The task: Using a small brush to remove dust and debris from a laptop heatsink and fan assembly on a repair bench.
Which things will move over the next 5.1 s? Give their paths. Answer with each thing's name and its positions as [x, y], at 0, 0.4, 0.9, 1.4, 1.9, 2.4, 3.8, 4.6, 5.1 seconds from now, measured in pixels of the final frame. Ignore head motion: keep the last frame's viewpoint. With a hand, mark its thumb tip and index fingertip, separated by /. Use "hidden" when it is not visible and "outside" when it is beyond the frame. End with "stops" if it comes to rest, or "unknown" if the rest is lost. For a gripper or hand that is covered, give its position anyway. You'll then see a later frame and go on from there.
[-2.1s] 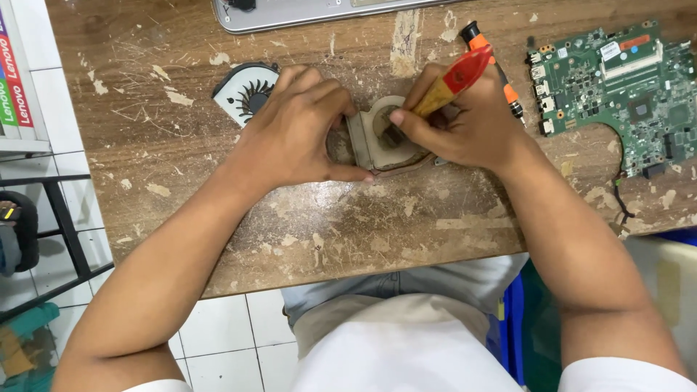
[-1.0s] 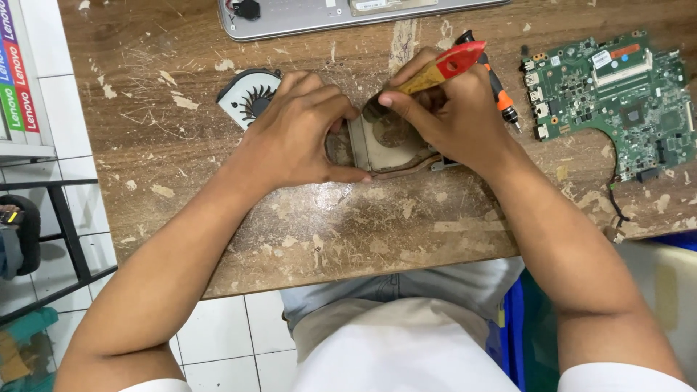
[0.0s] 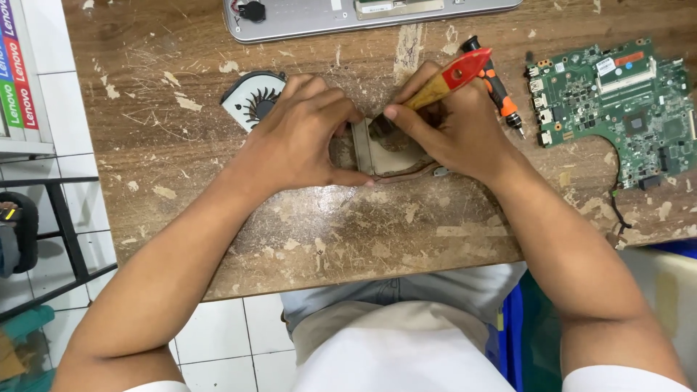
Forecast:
small brush with red and wooden handle: [432, 90] [459, 66] [487, 61] [437, 115] [434, 117] [463, 90] [466, 70] [434, 91] [430, 101]
right hand: [386, 111]/[394, 107] [416, 81]/[423, 86] [438, 63]/[451, 79] [392, 142]/[403, 135] [398, 144]/[405, 139] [427, 124]/[434, 122] [425, 84]/[437, 82] [387, 99]/[399, 96] [383, 124]/[394, 122]

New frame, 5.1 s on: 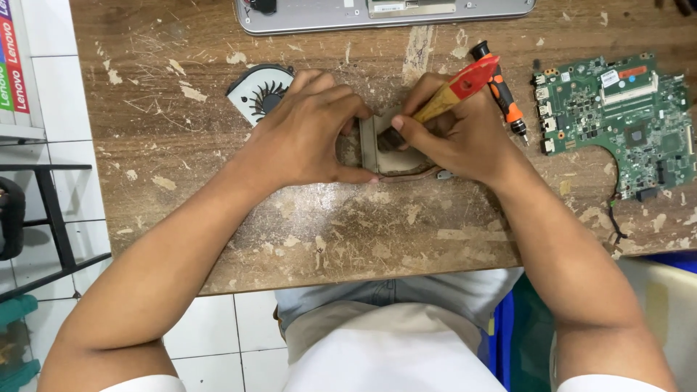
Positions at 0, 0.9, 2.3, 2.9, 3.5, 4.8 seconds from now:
small brush with red and wooden handle: [440, 102] [453, 120] [488, 79] [478, 76] [470, 86] [437, 107]
right hand: [392, 123]/[403, 122] [419, 148]/[424, 146] [442, 100]/[452, 98] [433, 93]/[446, 91] [424, 92]/[439, 87] [390, 138]/[400, 132]

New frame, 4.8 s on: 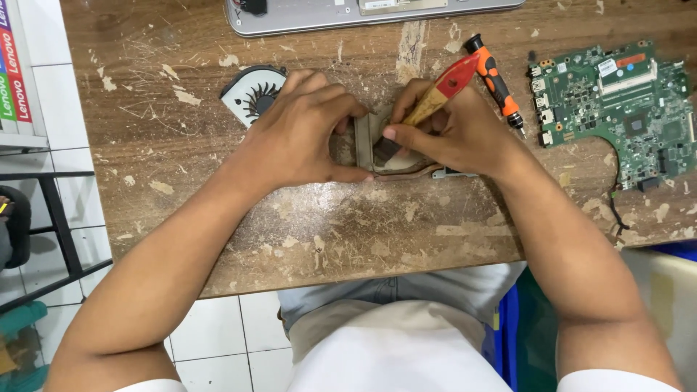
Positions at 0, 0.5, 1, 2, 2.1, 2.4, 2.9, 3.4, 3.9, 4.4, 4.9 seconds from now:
small brush with red and wooden handle: [430, 102] [440, 79] [479, 67] [435, 89] [436, 90] [444, 83] [388, 117] [385, 118] [404, 120] [390, 126] [388, 113]
left hand: [366, 187]/[358, 124] [367, 186]/[361, 122] [366, 187]/[359, 122] [366, 186]/[364, 115] [366, 188]/[364, 116] [361, 196]/[369, 97] [356, 189]/[372, 97] [356, 193]/[372, 89] [358, 191]/[378, 84] [356, 188]/[376, 101] [355, 187]/[375, 86]
right hand: [385, 135]/[394, 129] [389, 98]/[401, 91] [430, 62]/[444, 68] [384, 99]/[396, 92] [391, 93]/[402, 87] [403, 120]/[408, 91] [363, 143]/[366, 118] [358, 132]/[365, 118] [371, 122]/[379, 110] [364, 158]/[362, 137] [362, 133]/[367, 109]

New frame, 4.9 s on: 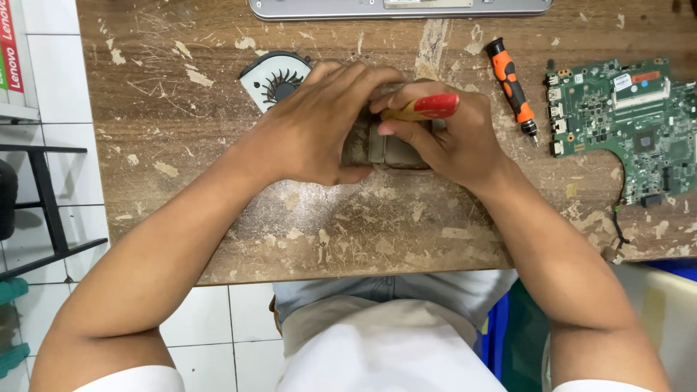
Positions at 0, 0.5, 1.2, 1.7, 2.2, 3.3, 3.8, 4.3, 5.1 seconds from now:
small brush with red and wooden handle: [411, 111] [410, 104] [471, 81] [506, 81] [506, 121] [453, 145] [446, 127] [450, 87] [466, 115]
metal heatsink with copper heat pipe: [401, 149] [402, 145] [410, 142] [411, 143] [406, 145] [400, 139] [401, 146] [411, 162] [411, 155]
left hand: [367, 184]/[397, 82] [372, 180]/[397, 77] [371, 178]/[397, 65] [369, 172]/[411, 93] [365, 164]/[401, 106] [371, 179]/[382, 127] [368, 185]/[385, 112] [373, 195]/[389, 127] [380, 195]/[379, 125]
right hand: [382, 129]/[389, 105] [380, 115]/[391, 97] [423, 88]/[431, 79] [449, 95]/[466, 92] [448, 141]/[475, 115] [471, 153]/[464, 141] [446, 142]/[463, 134] [451, 105]/[466, 102] [433, 133]/[440, 121]

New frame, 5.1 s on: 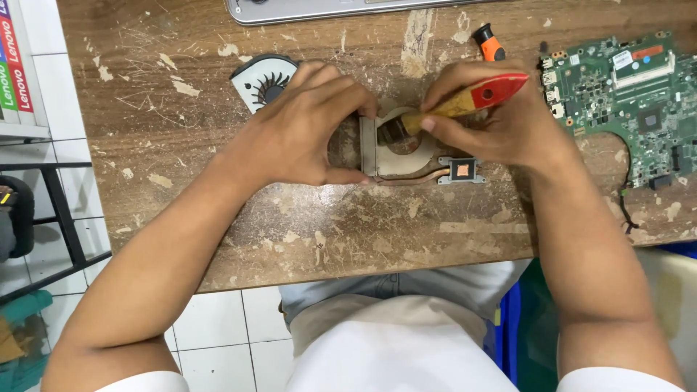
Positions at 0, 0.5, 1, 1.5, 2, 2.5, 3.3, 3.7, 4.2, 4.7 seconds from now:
small brush with red and wooden handle: [453, 107] [503, 55] [461, 83] [511, 70] [471, 125] [520, 68] [512, 66] [454, 94] [465, 89] [473, 75]
right hand: [420, 127]/[427, 115] [461, 61]/[470, 61] [417, 99]/[426, 93] [461, 87]/[474, 89] [435, 155]/[433, 150] [469, 81]/[481, 76] [459, 79]/[473, 75] [408, 109]/[416, 102] [417, 111]/[428, 109] [425, 82]/[439, 78]

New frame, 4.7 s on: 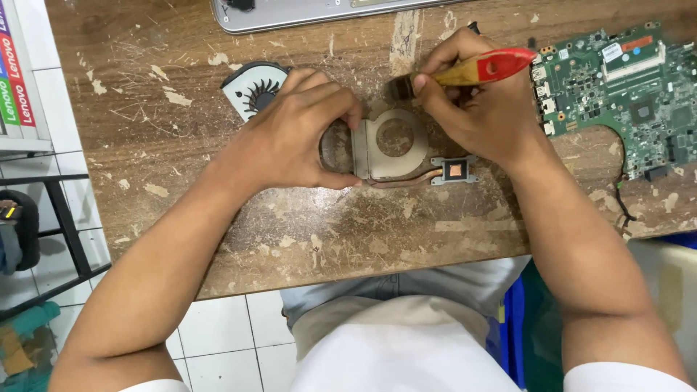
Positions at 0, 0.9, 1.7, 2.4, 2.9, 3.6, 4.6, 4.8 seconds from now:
small brush with red and wooden handle: [460, 74] [468, 72] [432, 104] [435, 124] [487, 74] [487, 72] [474, 69] [454, 67]
right hand: [413, 82]/[426, 79] [426, 88]/[433, 91] [390, 132]/[394, 121] [398, 153]/[400, 143] [457, 91]/[459, 91] [448, 97]/[456, 94] [441, 94]/[448, 100] [421, 85]/[429, 89]

